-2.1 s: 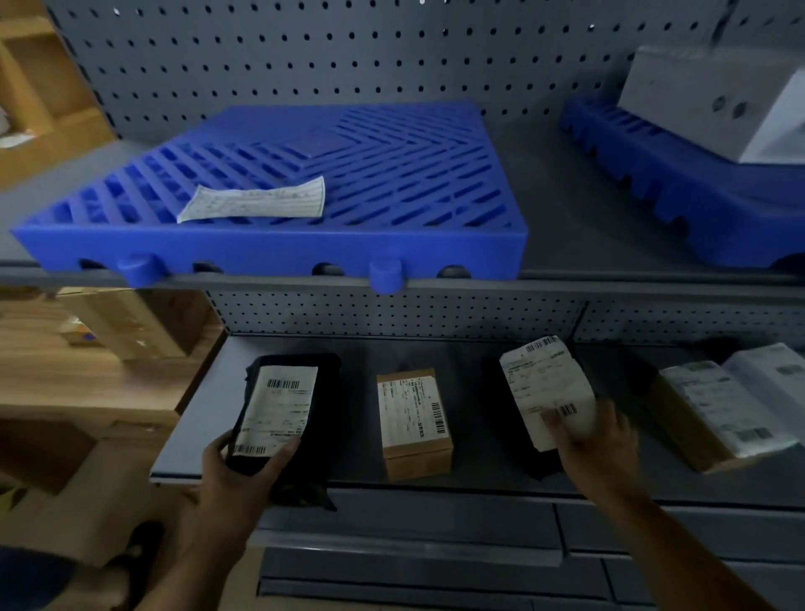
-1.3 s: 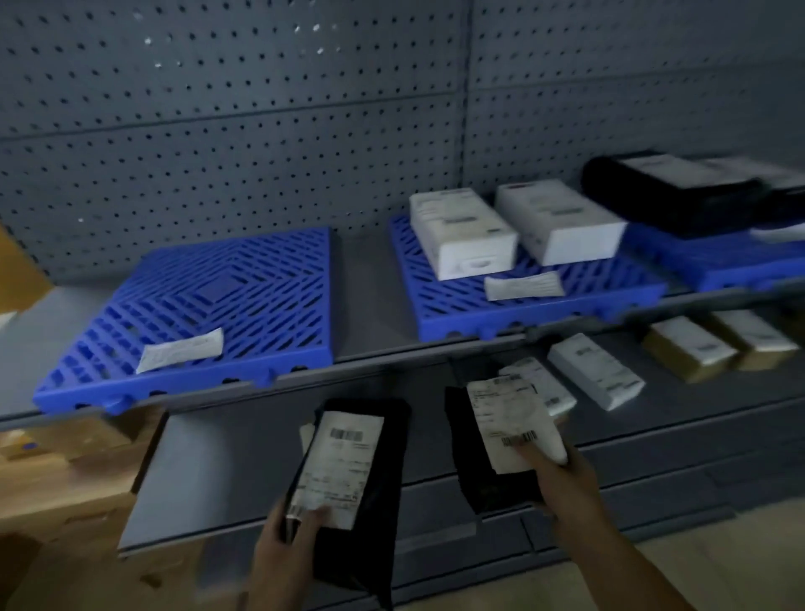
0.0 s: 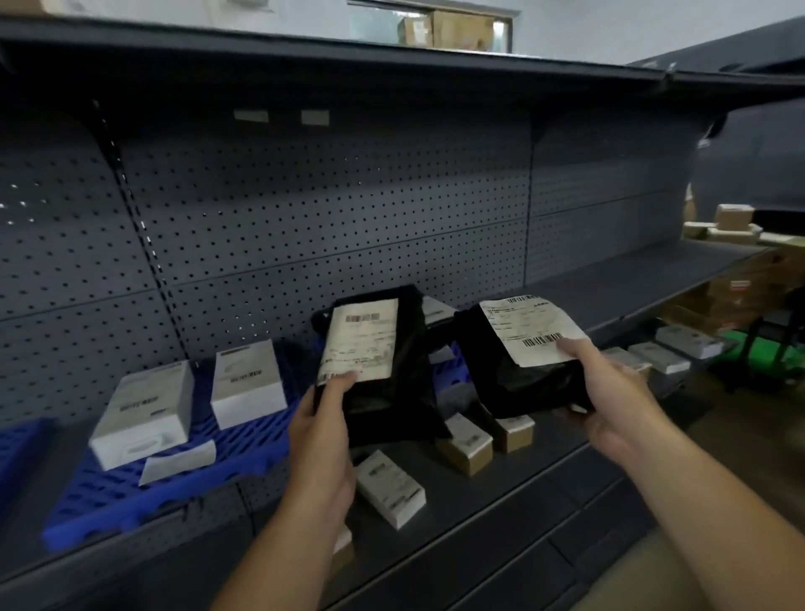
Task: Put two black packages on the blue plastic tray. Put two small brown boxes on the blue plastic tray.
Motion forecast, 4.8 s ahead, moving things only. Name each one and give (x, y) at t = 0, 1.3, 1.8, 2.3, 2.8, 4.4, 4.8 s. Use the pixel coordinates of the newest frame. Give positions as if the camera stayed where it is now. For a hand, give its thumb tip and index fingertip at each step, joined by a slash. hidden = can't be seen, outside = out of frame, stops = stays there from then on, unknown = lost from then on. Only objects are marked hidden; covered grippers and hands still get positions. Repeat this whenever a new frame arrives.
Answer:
black package with white label: (377, 365) (336, 326) (341, 325) (342, 325) (340, 315) stops
black package with white label: (522, 355) (425, 301) (424, 304) (423, 304) (419, 300) (419, 300) hidden
left hand: (355, 373)/(350, 365) (342, 298)/(342, 309) (346, 300)/(340, 306) (341, 297)/(326, 308) (382, 319)/(360, 311) outside outside
right hand: (555, 340)/(559, 346) (449, 275)/(449, 297) (447, 282)/(447, 299) (450, 276)/(447, 294) (436, 310)/(438, 291) (351, 547)/(355, 509) (290, 549)/(325, 519)

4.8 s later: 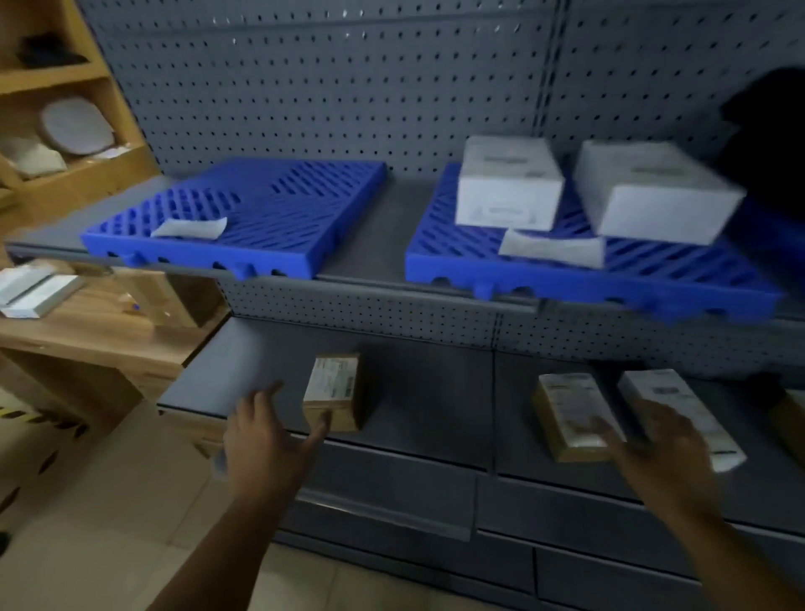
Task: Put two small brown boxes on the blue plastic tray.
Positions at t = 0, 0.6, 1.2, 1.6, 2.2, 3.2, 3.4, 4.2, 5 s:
small brown box with label: (333, 392) (335, 389) (283, 409) (97, 471) outside (196, 165) (207, 171) (201, 164) (201, 164)
small brown box with label: (576, 416) (568, 407) (449, 394) (263, 428) (163, 185) (289, 148) (297, 154) stops
left hand: (328, 426)/(281, 391) (342, 388)/(328, 394) (278, 403)/(268, 405) (27, 471)/(30, 472) outside (124, 109)/(146, 138) (136, 112)/(159, 140) (334, 96)/(362, 84) outside
right hand: (591, 419)/(629, 413) (563, 411)/(581, 428) (452, 395)/(462, 403) (261, 429)/(281, 439) (147, 145)/(181, 204) (287, 115)/(304, 157) (292, 117)/(316, 169) (456, 189)/(523, 168) outside

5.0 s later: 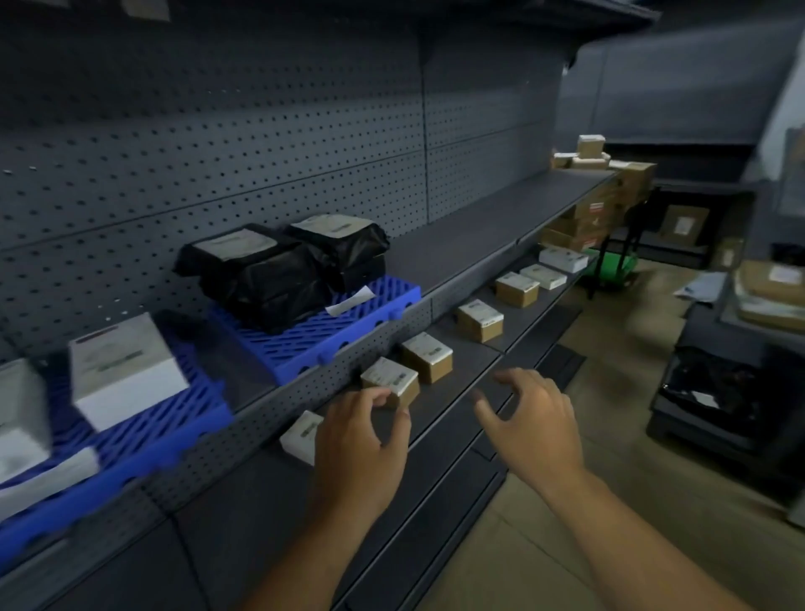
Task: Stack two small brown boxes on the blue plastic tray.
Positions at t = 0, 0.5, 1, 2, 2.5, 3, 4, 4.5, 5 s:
small brown box with label: (390, 382) (390, 382) (390, 382) (400, 377) (376, 419) (367, 603) hidden hidden hidden
small brown box with label: (426, 357) (426, 357) (426, 357) (424, 357) (407, 372) (371, 477) outside hidden outside
left hand: (403, 410)/(397, 392) (408, 359)/(395, 355) (398, 358)/(381, 366) (406, 375)/(400, 375) (386, 414)/(370, 430) (391, 595)/outside unknown
right hand: (473, 394)/(491, 376) (478, 344)/(490, 333) (462, 331)/(469, 334) (426, 359)/(428, 357) (411, 369)/(411, 372) (383, 464)/(387, 461) outside unknown

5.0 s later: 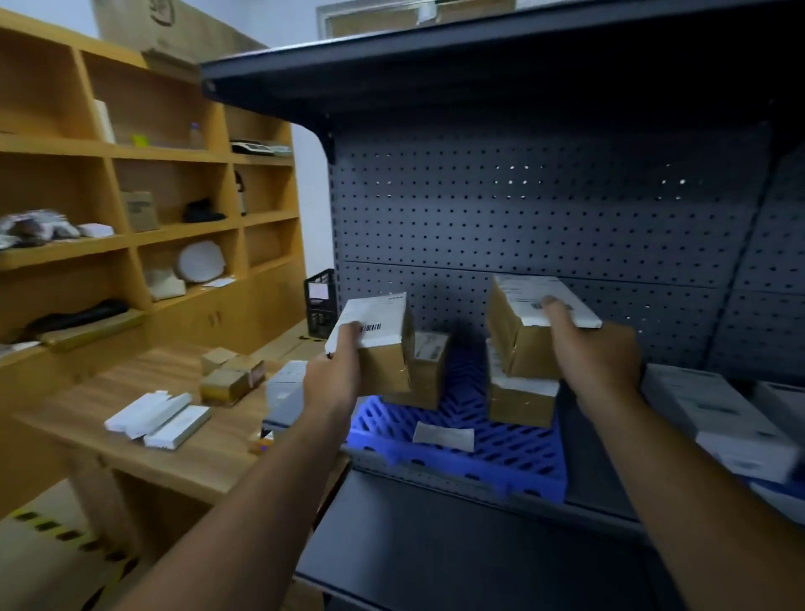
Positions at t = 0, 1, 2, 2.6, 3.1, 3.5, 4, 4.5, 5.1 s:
small brown box with label: (375, 341) (414, 314) (416, 318) (418, 328) stops
small brown box with label: (538, 324) (527, 333) (519, 332) (534, 334) stops
left hand: (355, 321)/(350, 358) (403, 291)/(394, 320) (403, 286)/(401, 324) (547, 353)/(546, 334) outside unknown
right hand: (547, 294)/(554, 326) (531, 303)/(542, 337) (527, 299)/(533, 336) (619, 368)/(650, 354) outside unknown

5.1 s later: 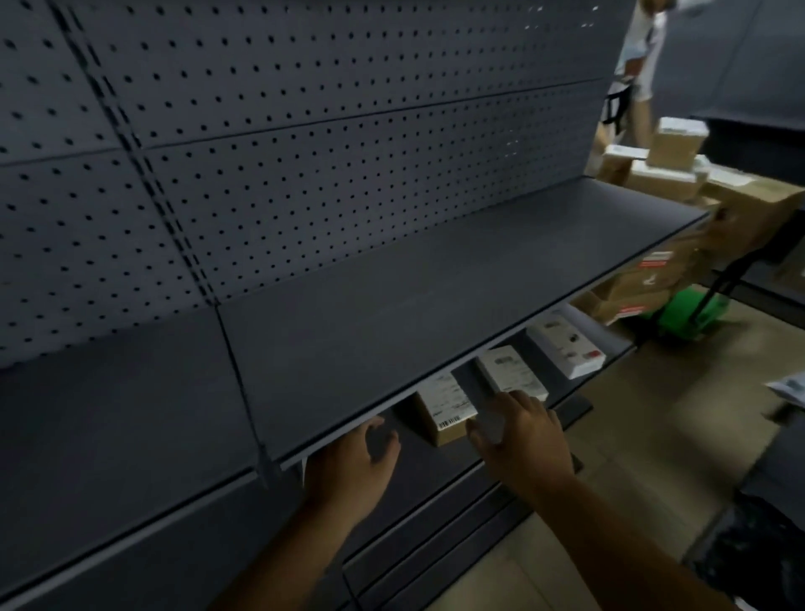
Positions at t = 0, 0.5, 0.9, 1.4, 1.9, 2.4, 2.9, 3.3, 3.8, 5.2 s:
small brown box with label: (331, 458) (331, 458) (331, 470) (331, 473) (248, 609) outside hidden hidden hidden hidden
small brown box with label: (444, 408) (444, 408) (443, 405) (437, 405) (363, 469) outside hidden hidden hidden hidden
left hand: (395, 431)/(384, 417) (360, 440)/(344, 440) (347, 463)/(313, 482) (350, 472)/(310, 481) (255, 608)/outside unknown
right hand: (469, 422)/(485, 400) (472, 399)/(481, 393) (443, 406)/(460, 400) (439, 419)/(445, 405) (373, 479)/(374, 466) outside unknown

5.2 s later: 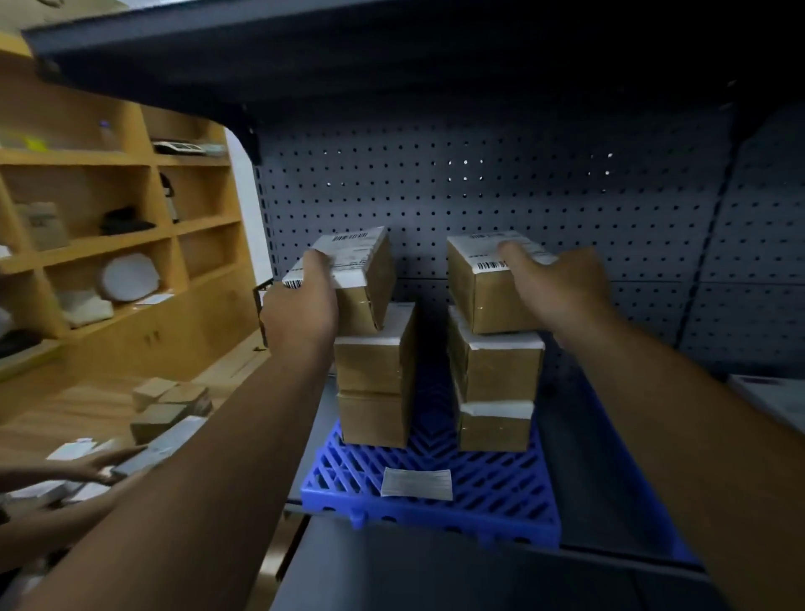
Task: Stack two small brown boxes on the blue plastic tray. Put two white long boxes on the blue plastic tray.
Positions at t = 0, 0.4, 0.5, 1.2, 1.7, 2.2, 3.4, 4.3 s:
small brown box with label: (348, 277) (357, 282) (359, 284) (376, 291) (403, 269) hidden hidden hidden
small brown box with label: (496, 280) (488, 287) (490, 290) (494, 294) (500, 297) (500, 297) hidden hidden
left hand: (317, 248)/(313, 276) (326, 256)/(324, 289) (330, 256)/(331, 288) (351, 253)/(341, 276) (421, 232)/(407, 215) outside unknown
right hand: (501, 245)/(514, 272) (491, 252)/(509, 275) (493, 252)/(512, 275) (499, 252)/(520, 276) (568, 236)/(571, 297) outside unknown

